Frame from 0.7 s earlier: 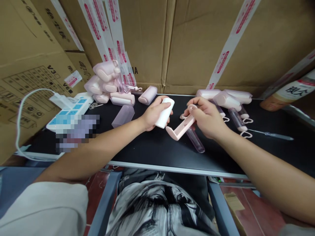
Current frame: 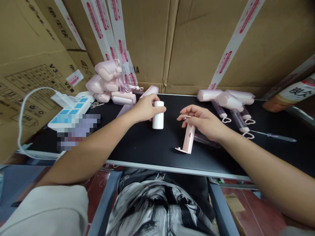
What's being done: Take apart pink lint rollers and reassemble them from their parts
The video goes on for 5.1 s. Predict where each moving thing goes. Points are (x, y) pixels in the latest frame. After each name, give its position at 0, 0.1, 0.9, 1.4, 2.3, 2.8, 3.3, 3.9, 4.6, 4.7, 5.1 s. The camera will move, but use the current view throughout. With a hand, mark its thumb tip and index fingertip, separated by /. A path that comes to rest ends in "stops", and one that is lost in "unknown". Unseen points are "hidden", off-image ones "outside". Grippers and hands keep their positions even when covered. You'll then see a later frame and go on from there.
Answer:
white lint roll: (158, 115) (153, 122) (139, 112) stops
pink roller frame: (188, 138) (190, 138) (187, 133) (186, 131) (166, 102) (161, 104) (161, 111) (165, 114) stops
small clear-handled screwdriver: (275, 136) (275, 136) (275, 136) (275, 136) (275, 136) (273, 130) (250, 125) (190, 113) stops
left hand: (165, 110)/(159, 105) (162, 115)/(155, 112) (161, 107)/(161, 101) (192, 132)/(182, 124) (177, 108)/(173, 102) (163, 93)/(159, 99) (164, 89)/(168, 103) (170, 97)/(173, 104) (170, 99)/(160, 109) stops
right hand: (184, 122)/(182, 114) (183, 119)/(183, 114) (184, 113)/(185, 112) (189, 112)/(188, 111) (273, 128)/(279, 124) (277, 129)/(284, 137) unknown

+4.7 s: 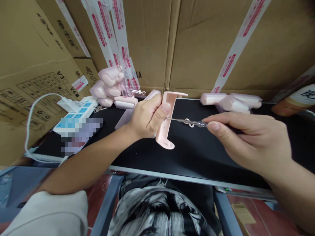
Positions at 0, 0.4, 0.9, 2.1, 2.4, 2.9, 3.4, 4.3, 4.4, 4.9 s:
white lint roll: (139, 119) (139, 119) (139, 119) (139, 119) (139, 119) (139, 119) (143, 126) (186, 112) (188, 113) (189, 115)
pink roller frame: (167, 120) (165, 120) (165, 121) (179, 110) (191, 128) stops
clear purple roller handle: hidden hidden hidden hidden hidden (173, 131) (186, 133) stops
small clear-handled screwdriver: (194, 123) (194, 121) (194, 123) (219, 96) (211, 114) (212, 128) stops
left hand: (171, 107)/(161, 115) (170, 105)/(162, 114) (174, 108)/(162, 117) (181, 135)/(180, 134) (183, 150)/(178, 148) (165, 137)/(171, 136) (151, 125)/(149, 117) (179, 118)/(161, 103) (179, 119)/(158, 104) (181, 115)/(169, 105)
right hand: (206, 123)/(201, 126) (205, 120)/(200, 124) (203, 122)/(199, 125) (231, 97)/(225, 94) (217, 113)/(212, 113) (206, 129)/(214, 130) (201, 119)/(204, 120) (194, 117)/(199, 108) (197, 116)/(204, 107) (201, 123)/(214, 113)

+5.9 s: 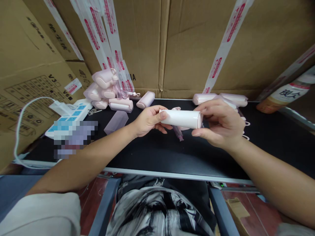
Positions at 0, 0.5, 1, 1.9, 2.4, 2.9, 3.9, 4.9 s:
white lint roll: (181, 119) (179, 115) (152, 134) (155, 132) stops
pink roller frame: (182, 128) (182, 128) (182, 128) (182, 128) hidden hidden (170, 116) (172, 138)
clear purple roller handle: (178, 134) (178, 134) (178, 134) (178, 134) (178, 134) (178, 134) (173, 140) (164, 140)
pink heart-loop handle cap: (183, 122) (183, 122) (183, 122) hidden hidden hidden hidden (157, 144)
round pink end cap: (199, 121) (202, 116) (171, 143) hidden hidden (140, 120) (148, 125) (148, 125)
round pink end cap: hidden hidden hidden (139, 131) (141, 128) (128, 134) (145, 139) (145, 139)
translucent purple roller cover: (116, 122) (116, 122) (116, 122) (116, 122) (116, 122) (116, 122) (116, 122) (107, 132)
left hand: (171, 114)/(167, 114) (170, 109)/(166, 111) (157, 122)/(145, 127) (139, 136)/(143, 129) (144, 129)/(144, 130) (133, 133)/(132, 132) (180, 146)/(170, 131) (132, 117)/(129, 113)
right hand: (189, 136)/(199, 118) (189, 128)/(208, 114) (169, 148)/(166, 141) (165, 143)/(172, 141) (159, 128)/(161, 126) (139, 122)/(144, 118) (178, 124)/(172, 124) (160, 124)/(156, 128)

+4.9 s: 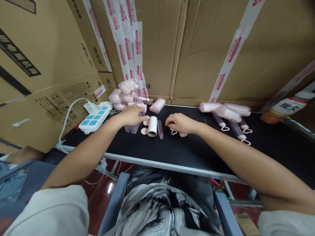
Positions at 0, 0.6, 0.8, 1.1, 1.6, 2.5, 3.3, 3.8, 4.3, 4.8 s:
pink roller frame: (183, 133) (180, 122) (184, 123) stops
clear purple roller handle: (160, 129) (160, 129) (160, 129) (160, 129) (160, 129) (160, 129) (179, 133) (176, 135) (176, 133) (180, 129)
pink heart-loop handle cap: (174, 132) (185, 133) (185, 133) (185, 133) (185, 133) (185, 133) (190, 134) (187, 134) stops
translucent purple roller cover: (132, 125) (151, 128) (152, 117) stops
left hand: (148, 117)/(144, 114) (164, 123)/(158, 116) (166, 117)/(160, 113) (157, 108)/(156, 108) (170, 114)/(169, 112) (147, 136)/(143, 126) (180, 140)/(179, 128) (177, 146)/(180, 132) (170, 136)/(181, 136) (177, 133)/(179, 128)
right hand: (170, 125)/(167, 128) (176, 136)/(172, 127) (182, 129)/(179, 117) (199, 113)/(199, 110) (184, 127)/(182, 115) (209, 147)/(214, 132) (182, 135)/(182, 131) (187, 136)/(187, 137) (190, 136)/(189, 137) (189, 135)/(189, 136)

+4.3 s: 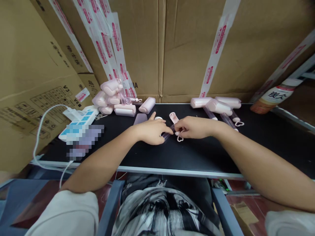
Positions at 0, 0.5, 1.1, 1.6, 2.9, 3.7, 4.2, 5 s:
clear purple roller handle: (168, 134) (171, 129) (156, 106) (159, 106) (168, 116) (161, 121) (174, 137) (174, 137)
pink heart-loop handle cap: (179, 136) (177, 135) (170, 121) (179, 118) (184, 112) (187, 145) stops
round pink end cap: (147, 136) (147, 136) (147, 136) (147, 136) (147, 136) (147, 136) (147, 132) (147, 126)
left hand: (161, 139)/(173, 137) (168, 135)/(170, 128) (166, 107)/(159, 100) (172, 106)/(159, 100) (175, 121)/(178, 114) (167, 115)/(167, 109) (172, 118)/(173, 113) (148, 132)/(146, 129)
right hand: (182, 136)/(181, 138) (180, 135)/(181, 136) (173, 121)/(178, 118) (174, 121)/(179, 118) (183, 112)/(180, 108) (177, 125)/(174, 127) (182, 117)/(179, 118) (167, 134)/(160, 123)

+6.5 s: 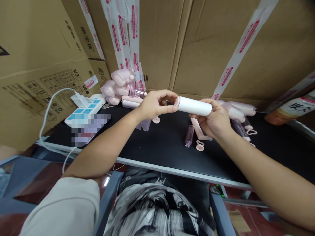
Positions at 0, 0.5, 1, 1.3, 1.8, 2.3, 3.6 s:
white lint roll: (194, 107) (193, 106) (193, 111) (193, 114) (192, 112) (180, 123) (179, 126)
round pink end cap: (156, 120) (156, 120) hidden hidden hidden (170, 110) (184, 119)
round pink end cap: (177, 102) (176, 102) (180, 111) (179, 118) (179, 118) hidden hidden
left hand: (179, 112)/(177, 100) (180, 112)/(176, 100) (183, 116)/(179, 108) (179, 121)/(182, 106) (157, 121)/(161, 119) (171, 113)/(173, 111) (175, 123)/(186, 119)
right hand: (196, 110)/(201, 103) (207, 102)/(196, 100) (199, 106)/(195, 105) (198, 108)/(195, 104) (197, 104)/(199, 104) (178, 126)/(183, 110) (183, 125)/(180, 116)

